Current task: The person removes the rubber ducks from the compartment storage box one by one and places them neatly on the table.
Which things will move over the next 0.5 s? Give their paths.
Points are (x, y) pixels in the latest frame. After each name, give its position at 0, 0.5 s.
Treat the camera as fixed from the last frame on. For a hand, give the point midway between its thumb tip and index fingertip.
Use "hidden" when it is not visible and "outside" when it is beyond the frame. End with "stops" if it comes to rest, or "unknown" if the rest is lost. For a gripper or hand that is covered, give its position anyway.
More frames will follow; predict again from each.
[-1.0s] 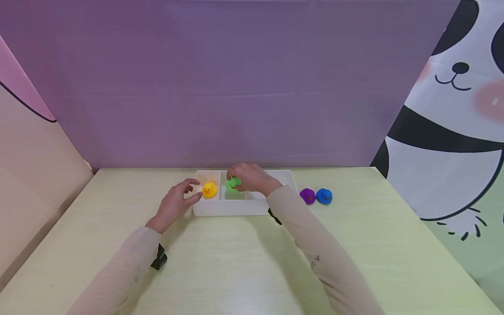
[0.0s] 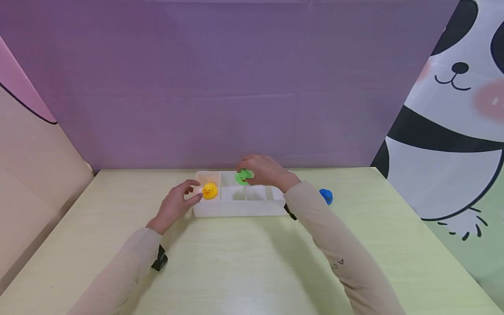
green rubber duck: (244, 177) (262, 177)
right hand: (253, 178) (271, 178)

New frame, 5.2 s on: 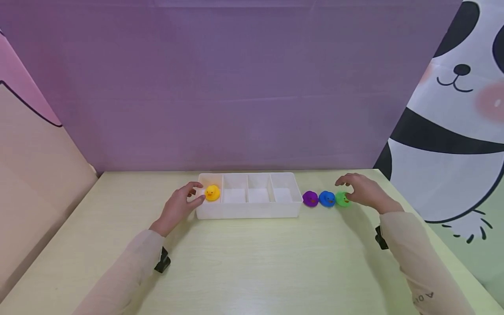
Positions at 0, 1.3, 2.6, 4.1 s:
right hand: (346, 190) (310, 188) (267, 188) (225, 187)

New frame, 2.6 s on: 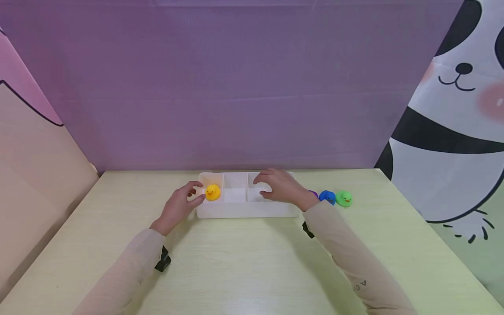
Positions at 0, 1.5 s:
right hand: (268, 187) (225, 186)

